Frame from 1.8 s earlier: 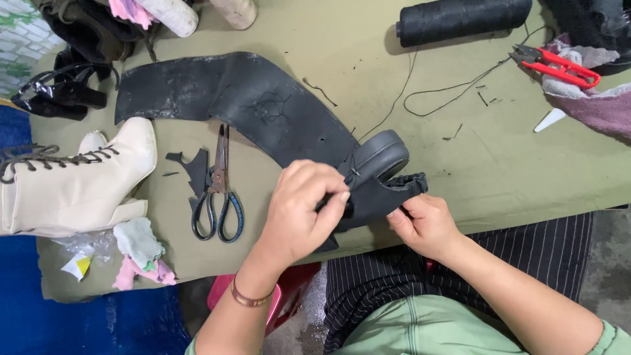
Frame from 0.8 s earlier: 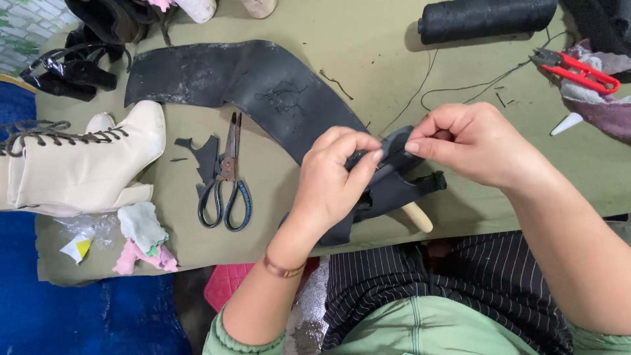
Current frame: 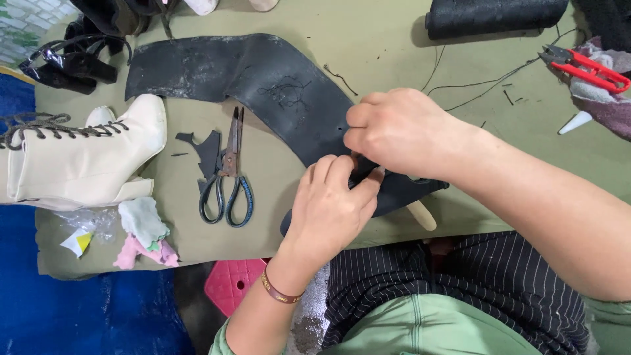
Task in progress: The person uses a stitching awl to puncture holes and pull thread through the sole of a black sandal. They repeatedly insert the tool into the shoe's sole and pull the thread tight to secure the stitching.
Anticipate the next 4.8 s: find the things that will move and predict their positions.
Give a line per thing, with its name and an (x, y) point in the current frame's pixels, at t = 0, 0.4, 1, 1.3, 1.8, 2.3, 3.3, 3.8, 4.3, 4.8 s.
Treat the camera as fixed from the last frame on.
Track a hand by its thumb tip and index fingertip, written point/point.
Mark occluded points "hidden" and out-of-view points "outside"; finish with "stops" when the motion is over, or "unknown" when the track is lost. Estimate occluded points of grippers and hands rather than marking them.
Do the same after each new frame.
black thread: (430, 79) (433, 76) (408, 111) (408, 110) (436, 66) (439, 66) (413, 110) (414, 108) (437, 66) (434, 74)
left hand: (367, 187)/(370, 183) (367, 180)/(369, 167) (366, 179)/(371, 165) (367, 173)/(374, 169) (367, 174)/(373, 184) (374, 183)/(377, 176) (384, 178)/(382, 180) (369, 172)/(384, 164) (380, 179)/(385, 172) (367, 175)/(371, 166)
right hand: (355, 144)/(369, 144) (361, 137)/(378, 138) (401, 175)/(408, 167) (420, 152)/(422, 147) (380, 133)/(386, 132) (370, 131)/(376, 133) (413, 195)/(428, 185) (428, 148)/(432, 143) (368, 133)/(375, 132) (350, 136)/(358, 132)

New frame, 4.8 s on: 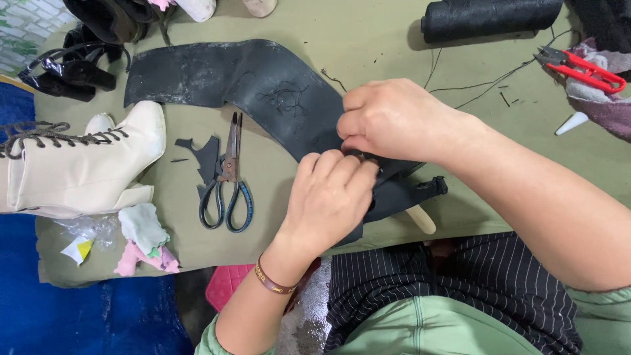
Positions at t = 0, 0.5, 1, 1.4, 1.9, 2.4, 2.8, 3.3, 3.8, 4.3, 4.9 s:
black sandal: (375, 190) (372, 188) (362, 177) stops
wooden-handled stitching awl: (419, 217) (419, 217) (419, 217) (401, 199) (397, 197) (397, 197) (393, 197) (398, 198) (390, 196) (401, 198) (397, 200)
black thread: (430, 77) (408, 110) (414, 100) stops
left hand: (366, 179)/(369, 170) (378, 181)/(362, 163) (349, 190)/(349, 146) (349, 188)/(351, 149) (348, 188)/(348, 148) (350, 192)/(350, 149) (350, 194)/(349, 149) (352, 198)/(350, 151) (352, 193)/(346, 147) stops
right hand: (348, 140)/(355, 136) (418, 157)/(425, 153) (408, 235)/(433, 206) (401, 211)/(413, 200) (402, 198)/(401, 208) (405, 198)/(402, 203) (404, 197)/(396, 207) (401, 207)/(412, 199) (411, 197)/(393, 210) (404, 207)/(422, 208) (405, 211)/(410, 208)

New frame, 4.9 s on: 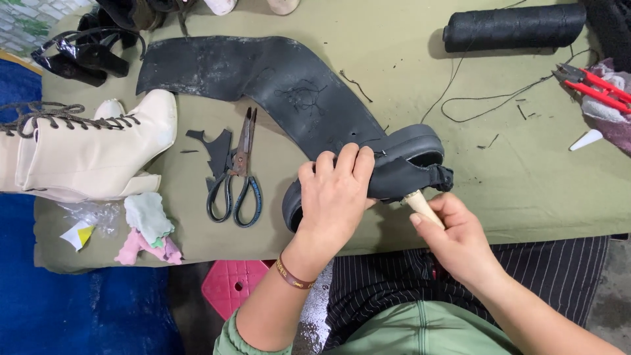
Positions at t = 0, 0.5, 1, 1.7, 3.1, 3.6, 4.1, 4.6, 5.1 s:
left hand: (365, 196)/(364, 152) (366, 196)/(364, 150) (369, 192)/(362, 148) (367, 195)/(363, 148) (377, 200)/(359, 155) (370, 196)/(357, 153) (371, 197)/(359, 153) (375, 198)/(358, 159) (383, 198)/(358, 156)
right hand: (415, 217)/(420, 215) (423, 197)/(399, 200) (418, 211)/(413, 213) (418, 217)/(422, 205) (405, 226)/(427, 188) (426, 211)/(400, 220) (428, 220)/(436, 203) (427, 213)/(406, 224) (429, 225)/(422, 213)

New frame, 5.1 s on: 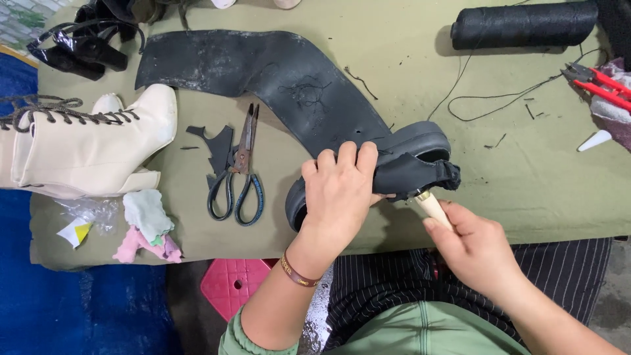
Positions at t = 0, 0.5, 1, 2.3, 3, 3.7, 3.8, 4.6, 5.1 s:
black sandal: (378, 173) (378, 171) (378, 173) (380, 174) (381, 174) (382, 174) (381, 174) (383, 172) (390, 173)
left hand: (386, 198)/(362, 154) (384, 196)/(362, 155) (378, 198)/(364, 151) (377, 193)/(367, 147) (384, 196)/(368, 149) (380, 198)/(370, 150) (380, 200)/(368, 148) (399, 184)/(387, 157) (356, 158)/(391, 161)
right hand: (432, 225)/(425, 213) (430, 225)/(428, 213) (436, 220)/(413, 223) (437, 229)/(419, 226) (449, 222)/(424, 236) (446, 230)/(429, 233) (449, 223)/(420, 240) (436, 227)/(437, 225) (431, 202)/(428, 226)

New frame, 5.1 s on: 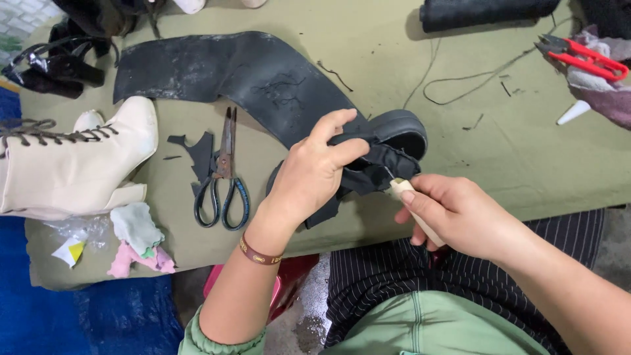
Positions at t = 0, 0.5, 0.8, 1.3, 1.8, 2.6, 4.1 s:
left hand: (325, 156)/(359, 156) (368, 150)/(385, 137) (359, 173)/(376, 134) (362, 169)/(383, 144) (363, 170)/(383, 146) (366, 170)/(384, 145) (362, 169)/(379, 142)
right hand: (403, 194)/(402, 218) (409, 198)/(398, 201) (399, 216)/(422, 189) (405, 214)/(397, 221) (412, 220)/(424, 208) (412, 219)/(425, 207) (412, 191)/(396, 210)

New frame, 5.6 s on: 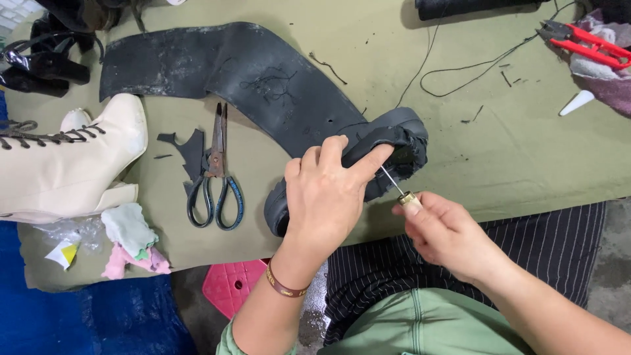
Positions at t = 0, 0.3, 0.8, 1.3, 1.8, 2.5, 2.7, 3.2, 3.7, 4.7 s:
wooden-handled stitching awl: (410, 202) (410, 206) (410, 209) (421, 202) (414, 208) (416, 209) (417, 211) (424, 204) (419, 209) (424, 205)
right hand: (409, 205)/(393, 218) (404, 213)/(407, 227) (418, 202)/(407, 232) (420, 217)/(443, 219) (418, 208)/(409, 236) (421, 209)/(412, 237) (427, 207)/(416, 234) (423, 220)/(439, 215) (422, 210)/(413, 237) (427, 216)/(420, 211)

